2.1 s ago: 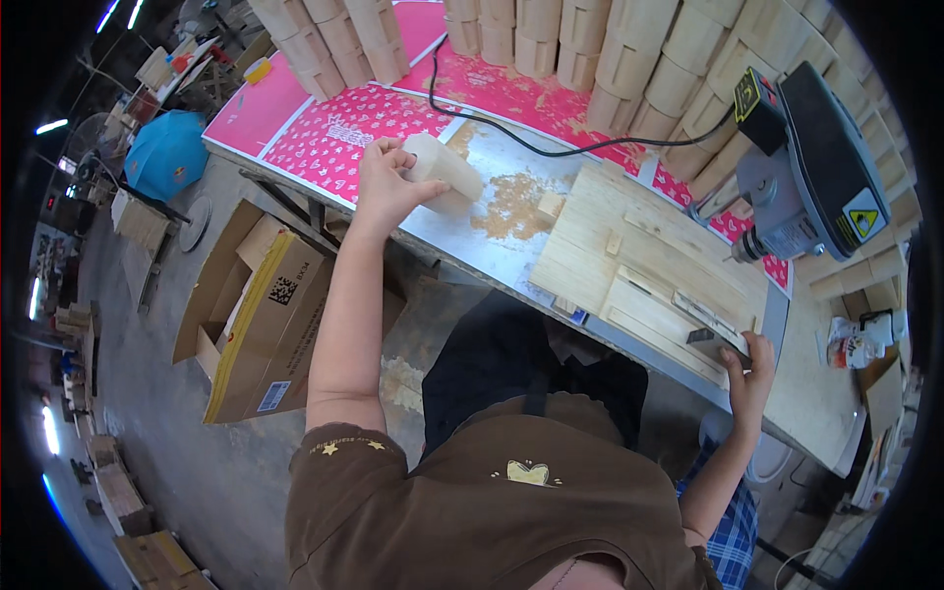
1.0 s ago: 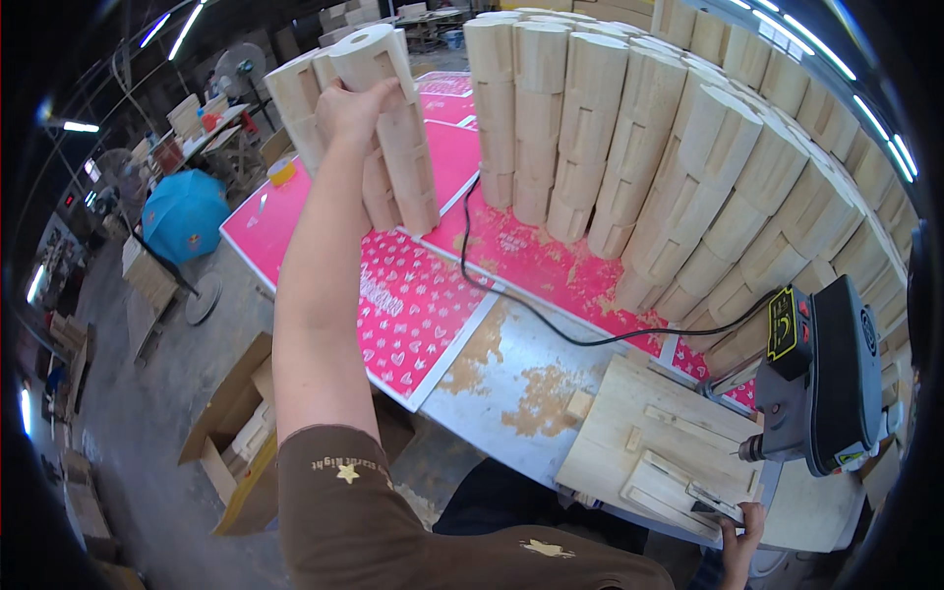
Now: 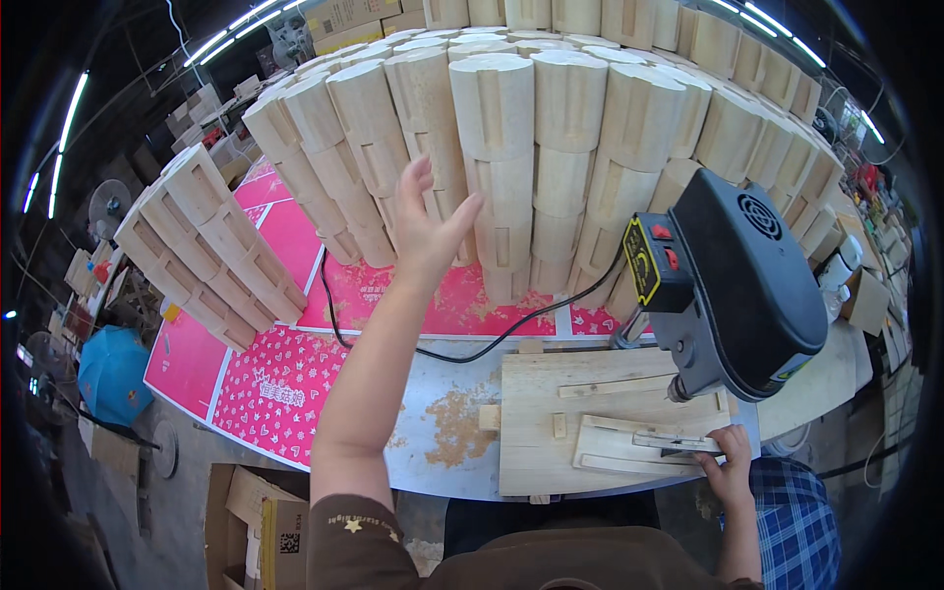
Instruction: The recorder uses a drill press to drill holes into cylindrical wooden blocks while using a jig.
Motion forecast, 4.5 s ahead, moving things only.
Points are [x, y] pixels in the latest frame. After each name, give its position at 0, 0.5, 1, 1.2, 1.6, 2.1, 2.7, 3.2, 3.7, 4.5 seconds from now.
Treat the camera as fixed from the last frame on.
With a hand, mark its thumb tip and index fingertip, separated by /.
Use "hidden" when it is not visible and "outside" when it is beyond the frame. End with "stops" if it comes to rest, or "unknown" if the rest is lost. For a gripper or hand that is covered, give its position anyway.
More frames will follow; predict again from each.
cylindrical wooden block: [494, 106] [471, 113] [571, 458] [584, 456] [596, 453] [656, 423] [620, 397] [617, 399] [626, 398] [653, 394]
wooden jig with metal guide: [649, 447] [644, 439] [657, 441] [651, 444] [659, 444] [676, 424] [649, 404] [643, 403] [650, 399] [676, 397]
drill press feed lever with red knob: hidden [783, 243] hidden hidden hidden hidden hidden [801, 259] [725, 385] [809, 324]
left hand: [472, 199]/[419, 160] [519, 147]/[411, 94] [552, 491]/[578, 417] [561, 492]/[582, 419] [576, 486]/[600, 418] [631, 472]/[620, 423] [588, 441]/[587, 401] [584, 441]/[584, 406] [590, 442]/[588, 411] [617, 436]/[614, 408]
right hand: [697, 459]/[711, 442] [694, 449]/[709, 433] [692, 441]/[702, 421] [694, 436]/[702, 418] [695, 437]/[705, 419] [706, 430]/[715, 411] [692, 393]/[703, 367] [805, 277]/[794, 261] [725, 394]/[725, 371] [804, 332]/[789, 333]

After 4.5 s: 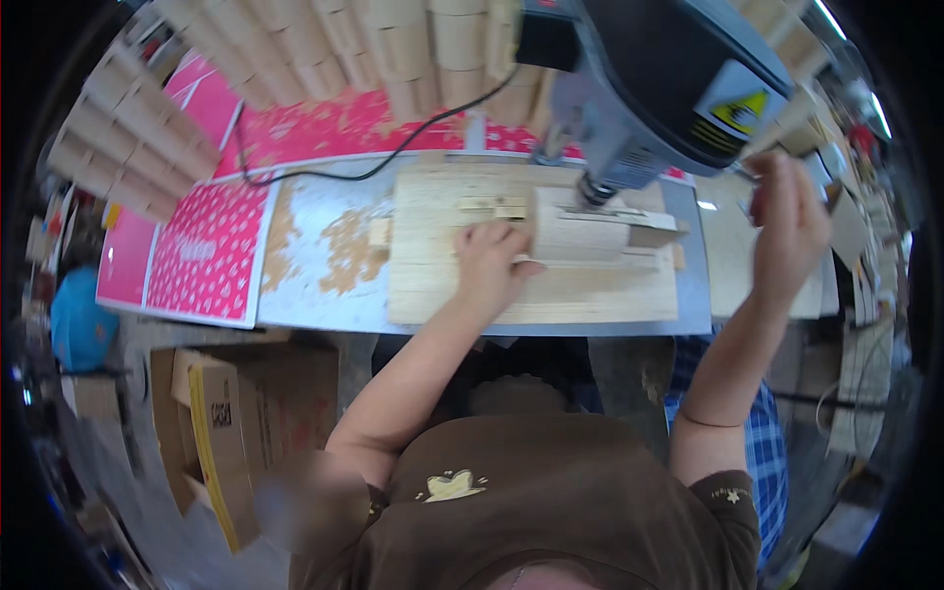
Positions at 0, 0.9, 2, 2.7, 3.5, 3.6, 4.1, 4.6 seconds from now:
cylindrical wooden block: [580, 226] [573, 228] [511, 260] [539, 225] [531, 225] [529, 225] [533, 226] [576, 224]
wooden jig with metal guide: [608, 233] [600, 234] [578, 272] [566, 233] [562, 234] [561, 236] [561, 235] [601, 234]
drill press feed lever with red knob: [777, 184] [742, 61] hidden hidden [767, 142] [744, 206] [677, 252] [742, 86]
left hand: [537, 271]/[532, 235] [543, 270]/[534, 237] [487, 237]/[472, 264] [509, 273]/[499, 223] [502, 270]/[493, 232] [499, 269]/[492, 240] [502, 270]/[493, 232] [541, 265]/[530, 227]
right hand: [770, 162]/[749, 161] [725, 66]/[720, 55] [629, 271]/[639, 251] [614, 239]/[621, 209] [756, 112]/[745, 123] [741, 179]/[735, 186] [672, 228]/[671, 221] [742, 58]/[733, 82]

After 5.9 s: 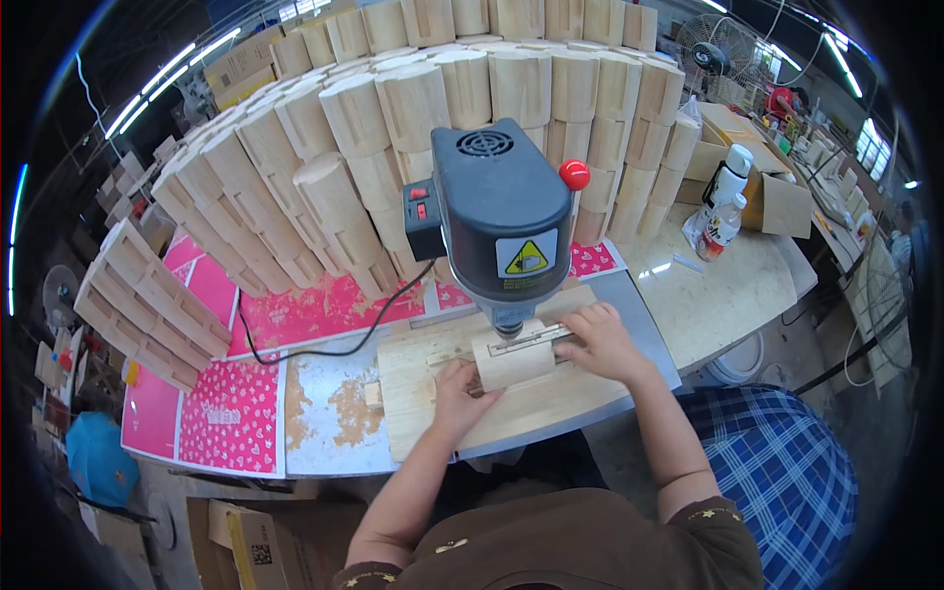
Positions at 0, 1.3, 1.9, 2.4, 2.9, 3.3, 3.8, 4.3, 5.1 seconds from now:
cylindrical wooden block: [513, 355] [513, 354] [491, 361] [490, 360] [489, 363] [508, 356] [519, 353] [518, 353] [404, 408]
wooden jig with metal guide: [534, 354] [537, 355] [516, 361] [520, 360] [519, 363] [537, 356] [546, 353] [545, 352] [539, 398]
drill press feed lever with red knob: [574, 176] hidden hidden [626, 176] [594, 337] [629, 182] [617, 330] [654, 221] hidden
left hand: [497, 391]/[485, 369] [502, 414]/[477, 371] [478, 405]/[459, 372] [474, 405]/[460, 374] [474, 406]/[461, 376] [489, 401]/[476, 376] [499, 398]/[488, 377] [501, 396]/[487, 378] [393, 429]/[377, 405]
right hand: [563, 333]/[563, 306] [568, 348]/[562, 321] [553, 347]/[547, 305] [574, 163]/[573, 167] [573, 334]/[569, 324] [587, 161]/[583, 172] [598, 321]/[587, 321] [610, 216]/[605, 209] [599, 387]/[598, 369]

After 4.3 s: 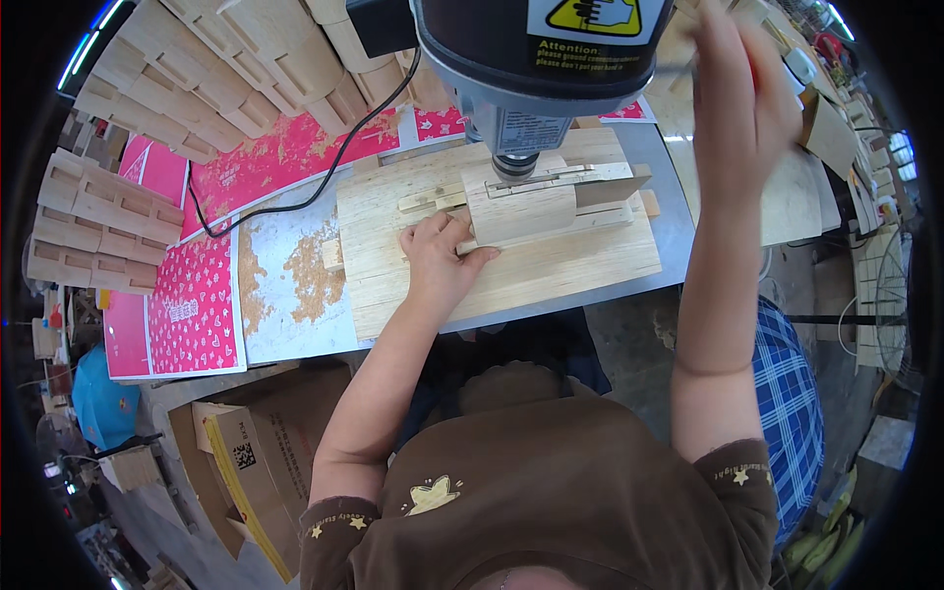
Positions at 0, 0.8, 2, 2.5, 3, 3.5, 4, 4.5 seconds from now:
cylindrical wooden block: [519, 201] [369, 273] [173, 290] [158, 259] stops
cylindrical wooden block: [295, 44] [295, 44] [295, 44] [295, 44] [295, 44] [300, 92] [442, 277] [515, 252]
wooden jig with metal guide: [553, 204] [543, 262] [534, 287] [572, 258] [558, 254] [546, 251] stops
drill press feed lever with red knob: [740, 71] hidden hidden hidden hidden outside hidden hidden
left hand: [493, 253]/[476, 229] [355, 301]/[334, 272] [192, 292]/[174, 301] [173, 261]/[158, 273] [299, 42]/[226, 36] [315, 128]/[241, 78] [427, 324]/[433, 237] [501, 294]/[475, 224]
right hand: [693, 37]/[680, 27] [620, 260]/[622, 237] [611, 279]/[608, 253] [645, 275]/[647, 250] [631, 271]/[634, 245] [616, 263]/[618, 235] [603, 249]/[599, 222] [603, 243]/[600, 216]

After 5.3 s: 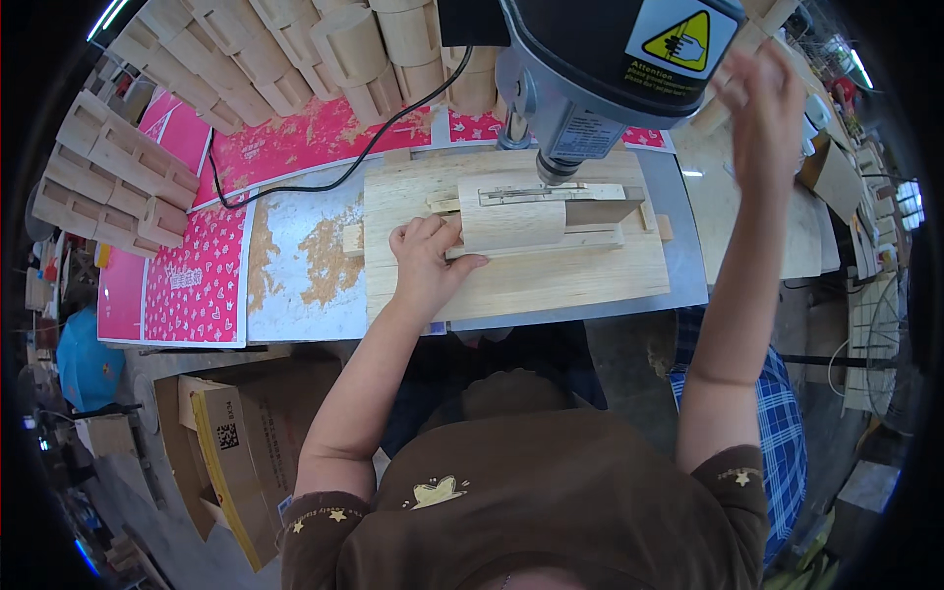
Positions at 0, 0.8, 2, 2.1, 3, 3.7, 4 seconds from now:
cylindrical wooden block: [512, 212] [508, 214] [547, 211] [546, 210] [448, 284] [495, 296] [543, 267]
wooden jig with metal guide: [544, 218] [542, 219] [579, 216] [578, 217] [555, 267] [565, 263] [584, 243]
drill press feed lever with red knob: hidden [651, 209] [706, 203] [766, 110] hidden hidden hidden
left hand: [479, 265]/[469, 221] [478, 264]/[469, 226] [509, 258]/[501, 219] [512, 260]/[501, 221] [408, 324]/[385, 313] [463, 275]/[450, 303] [525, 242]/[496, 271]
right hand: [743, 59]/[751, 38] [636, 201]/[630, 183] [690, 175]/[682, 163] [734, 80]/[719, 72] [606, 258]/[618, 232] [616, 261]/[625, 236] [606, 254]/[614, 218]

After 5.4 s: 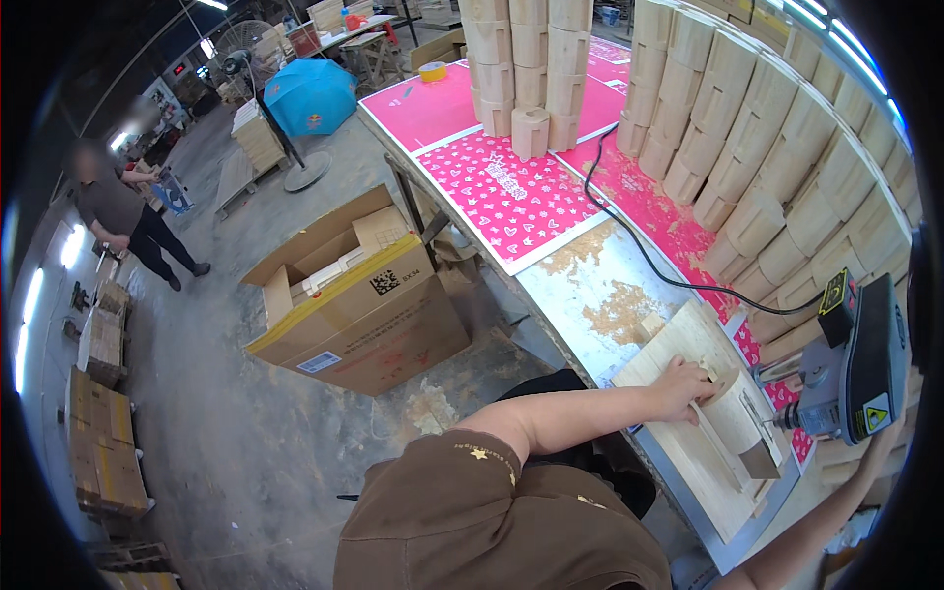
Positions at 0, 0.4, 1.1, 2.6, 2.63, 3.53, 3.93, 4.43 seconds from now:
cylindrical wooden block: [739, 413] [729, 415] [714, 403] [742, 432] [744, 430] [684, 366] [692, 411] [715, 446]
wooden jig with metal guide: [742, 432] [739, 435] [722, 426] [744, 451] [746, 450] [727, 447] [714, 463] [717, 464]
drill press feed lever with red knob: [898, 417] [883, 460] [779, 482] [880, 458] [889, 441] hidden hidden hidden
left hand: [689, 428]/[716, 395] [679, 424]/[688, 400] [676, 415]/[688, 396] [699, 438]/[725, 411] [700, 438]/[725, 411] [678, 361]/[654, 359] [696, 382]/[672, 389] [707, 432]/[691, 426]

